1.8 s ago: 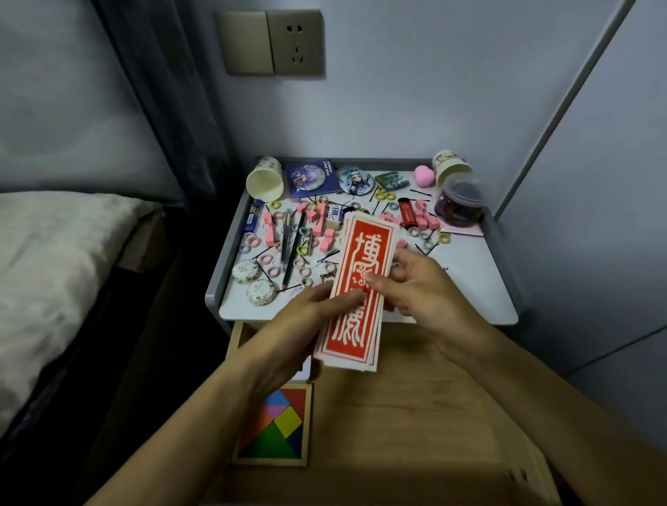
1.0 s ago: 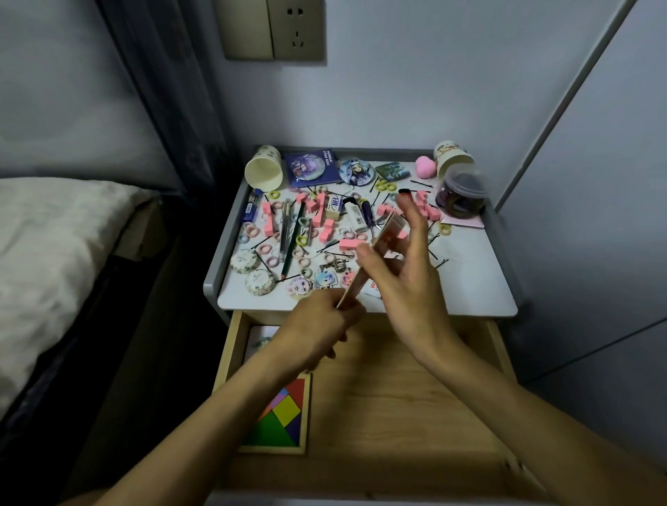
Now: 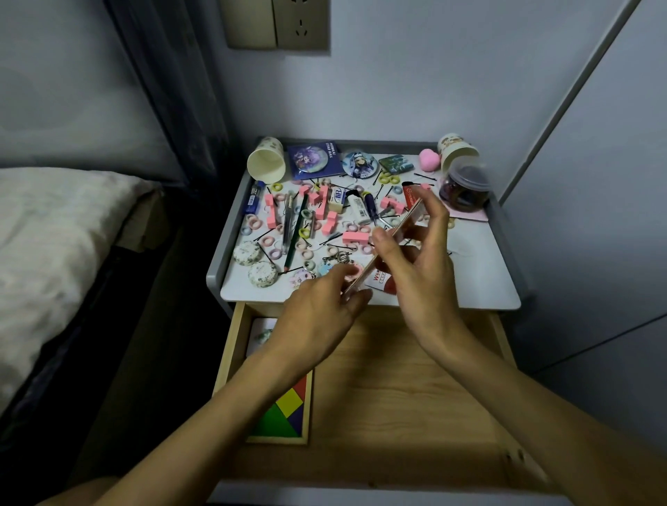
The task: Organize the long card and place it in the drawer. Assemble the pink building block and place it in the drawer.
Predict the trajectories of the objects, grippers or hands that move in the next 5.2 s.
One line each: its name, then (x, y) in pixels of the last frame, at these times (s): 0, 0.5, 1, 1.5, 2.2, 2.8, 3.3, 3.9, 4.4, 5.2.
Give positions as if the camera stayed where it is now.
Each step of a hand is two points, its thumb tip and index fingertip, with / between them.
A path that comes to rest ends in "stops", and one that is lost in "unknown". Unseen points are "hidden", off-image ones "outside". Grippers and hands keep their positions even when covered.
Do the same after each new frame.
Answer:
long red and white card: (384, 248) (355, 266) (347, 369) (335, 379) stops
long pink block piece: (271, 211) (271, 211) (271, 211) (271, 211) (271, 211) (271, 211) (270, 199) (268, 184) (308, 246) (343, 254)
long pink block piece: (321, 202) (321, 202) (321, 202) (321, 202) (321, 202) (321, 202) (321, 202) (313, 198) (360, 217) (370, 258)
left hand: (369, 285)/(361, 272) (343, 275)/(344, 275) (258, 305)/(242, 324) (260, 332)/(253, 336) (268, 319)/(255, 315) (293, 262)/(294, 264) (275, 210)/(277, 202) (261, 190)/(262, 188) (309, 252)/(312, 243) (344, 262)/(350, 268)
right hand: (375, 229)/(412, 186) (363, 244)/(390, 211) (355, 355)/(352, 368) (348, 372)/(346, 375) (338, 371)/(339, 368) (348, 297)/(339, 295) (329, 197)/(323, 195) (323, 205)/(327, 213) (371, 236)/(367, 231) (379, 277)/(375, 261)

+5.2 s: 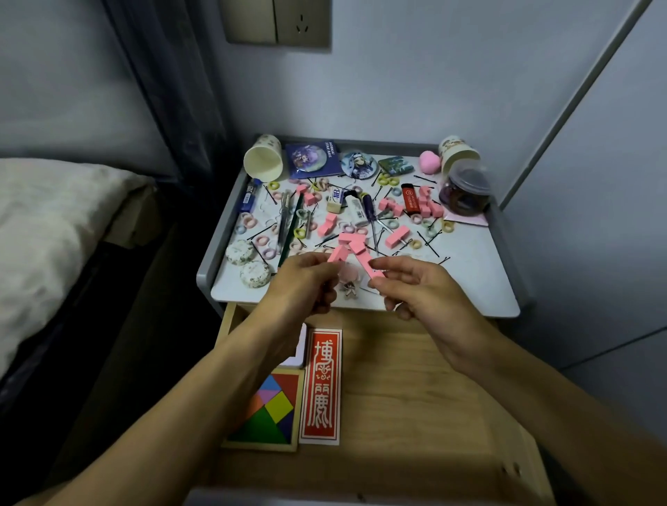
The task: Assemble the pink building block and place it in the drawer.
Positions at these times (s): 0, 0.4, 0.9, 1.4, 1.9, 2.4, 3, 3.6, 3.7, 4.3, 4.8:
long pink block piece: (338, 257) (340, 275) (345, 286) (320, 263) (314, 261) (325, 283) (346, 291) (350, 287) (354, 288) (373, 314) (360, 286)
long pink block piece: (366, 261) (369, 288) (367, 280) (337, 260) (333, 258) (343, 265) (362, 282) (379, 291) (380, 294) (388, 305) (359, 264)
long pink block piece: (424, 200) (424, 200) (424, 200) (424, 200) (420, 202) (388, 267) (406, 287) (395, 254) (391, 255) (382, 263) (383, 267)
left hand: (338, 265)/(344, 271) (350, 273)/(364, 280) (367, 288)/(374, 278) (332, 258)/(344, 259) (328, 259)/(337, 255) (330, 251)/(350, 260) (356, 269)/(373, 273) (354, 270)/(369, 275) (355, 276)/(366, 283) (358, 276)/(364, 286) (337, 263)/(346, 268)
right hand: (374, 281)/(370, 264) (380, 286)/(367, 270) (374, 265)/(376, 240) (425, 224)/(426, 199) (426, 212)/(429, 192) (393, 267)/(378, 264) (383, 259)/(377, 270) (379, 258)/(371, 271) (378, 260)/(375, 276) (366, 270)/(366, 268) (372, 274)/(363, 272)

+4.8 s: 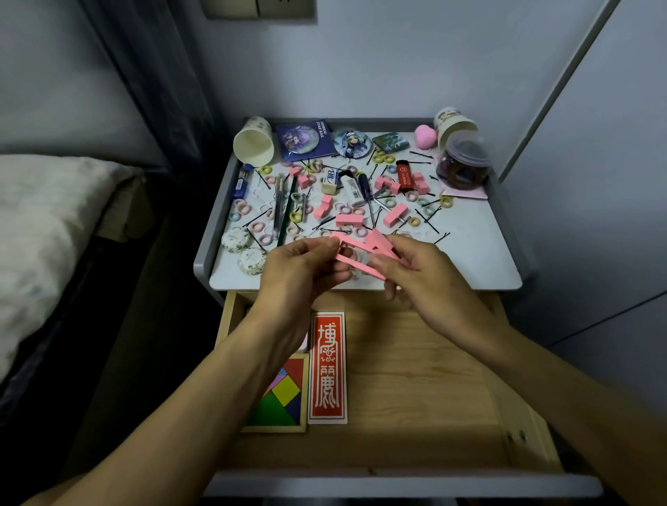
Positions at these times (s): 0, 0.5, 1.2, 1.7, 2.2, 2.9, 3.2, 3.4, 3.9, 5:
long pink block piece: (360, 266) (357, 258) (358, 263) (357, 262) (356, 263) (376, 288) (378, 295) (378, 295) (375, 299) (335, 283)
long pink block piece: (357, 243) (359, 240) (361, 243) (362, 242) (360, 243) (377, 271) hidden hidden hidden (341, 264)
long pink block piece: (381, 245) (393, 239) (391, 237) (390, 238) (390, 239) (373, 248) (369, 258) (369, 259) (373, 259) (344, 251)
left hand: (334, 243)/(344, 249) (334, 245)/(337, 236) (342, 244)/(338, 241) (338, 245)/(346, 238) (338, 246)/(345, 239) (360, 266)/(366, 259) (363, 271)/(367, 268) (364, 273)/(369, 268) (362, 264)/(369, 267) (321, 250)/(330, 250)
right hand: (371, 252)/(362, 251) (373, 250)/(366, 237) (372, 253)/(365, 240) (374, 252)/(364, 241) (375, 252)/(364, 239) (372, 254)/(363, 226) (371, 261)/(359, 246) (371, 264)/(361, 259) (369, 268)/(362, 270) (348, 287)/(359, 254)

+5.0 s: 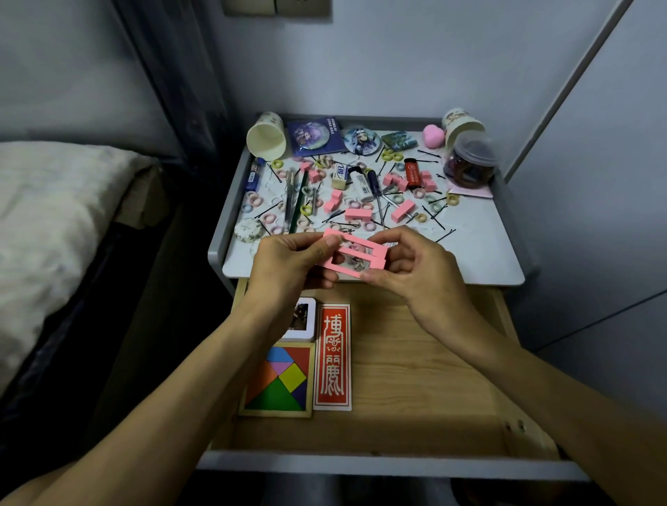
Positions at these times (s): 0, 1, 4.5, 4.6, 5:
long pink block piece: (347, 271) (329, 280) (256, 446) stops
long pink block piece: (353, 254) (332, 262) (258, 427) stops
long pink block piece: (357, 240) (334, 248) (261, 416) stops
left hand: (334, 240)/(342, 240) (310, 250)/(318, 254) (242, 300)/(240, 297) (239, 294)/(236, 292) (295, 229)/(295, 220)
right hand: (360, 276)/(371, 244) (342, 292)/(347, 240) unknown

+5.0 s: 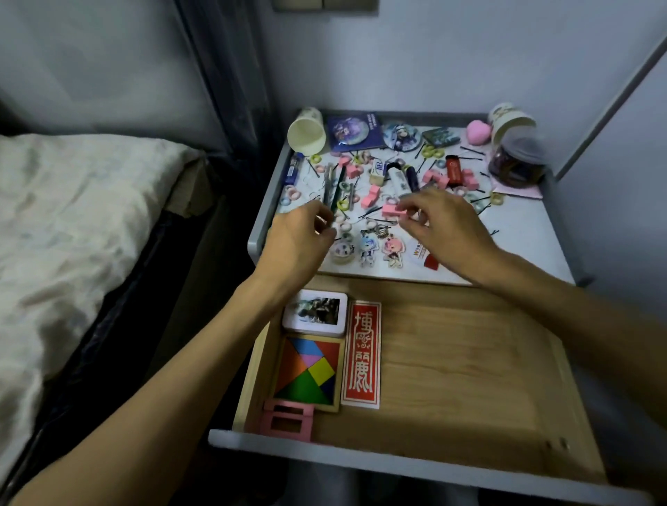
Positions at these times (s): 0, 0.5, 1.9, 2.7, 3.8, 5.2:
short pink block piece: (370, 196) hidden (410, 281) (396, 278) (401, 297) (365, 313)
short pink block piece: (394, 211) (429, 180) (432, 256) (424, 258) (400, 264) (371, 284)
short pink block piece: (440, 211) (440, 211) (404, 259) (396, 257) (410, 281) (369, 298)
left hand: (333, 224)/(333, 215) (378, 187)/(372, 191) (397, 270)/(401, 248) (387, 261)/(388, 257) (399, 278)/(405, 274) (359, 300)/(360, 301)
right hand: (396, 222)/(395, 205) (423, 183)/(420, 175) (413, 262)/(408, 255) (405, 273)/(402, 253) (404, 263)/(406, 264) (364, 320)/(367, 272)

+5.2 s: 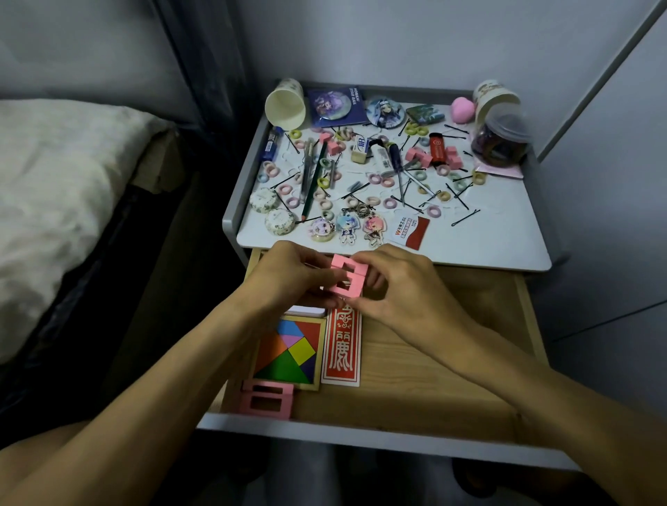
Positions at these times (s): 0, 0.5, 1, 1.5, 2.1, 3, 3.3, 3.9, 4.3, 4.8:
short pink block piece: (345, 291) (320, 406) (314, 413) (305, 418) (305, 418) (305, 418) (305, 418) (305, 418) hidden hidden
short pink block piece: (351, 262) (316, 381) (311, 387) (307, 390) (308, 391) (308, 391) (308, 391) (308, 391) hidden hidden
short pink block piece: (349, 275) (318, 392) (312, 398) (307, 401) (307, 401) (307, 401) (307, 401) (307, 401) hidden hidden
notched pink block piece: (419, 157) (419, 157) (419, 157) (419, 157) (419, 157) (419, 157) (419, 157) (419, 157) (414, 154) (422, 126)
left hand: (339, 278)/(339, 279) (260, 281)/(241, 273) (263, 294)/(251, 280) (260, 295)/(251, 280) (256, 289)/(252, 278) (254, 287)/(253, 277) (252, 288)/(254, 277) (328, 207)/(328, 206) (341, 140)/(329, 137) (343, 127)/(338, 124)
right hand: (344, 298)/(347, 249) (320, 392)/(311, 373) (326, 384)/(305, 371) (313, 380)/(297, 374) (315, 384)/(281, 374) (286, 397)/(263, 388) (293, 390)/(259, 380) (401, 212)/(386, 201) (415, 152)/(406, 142) (431, 118)/(423, 114)

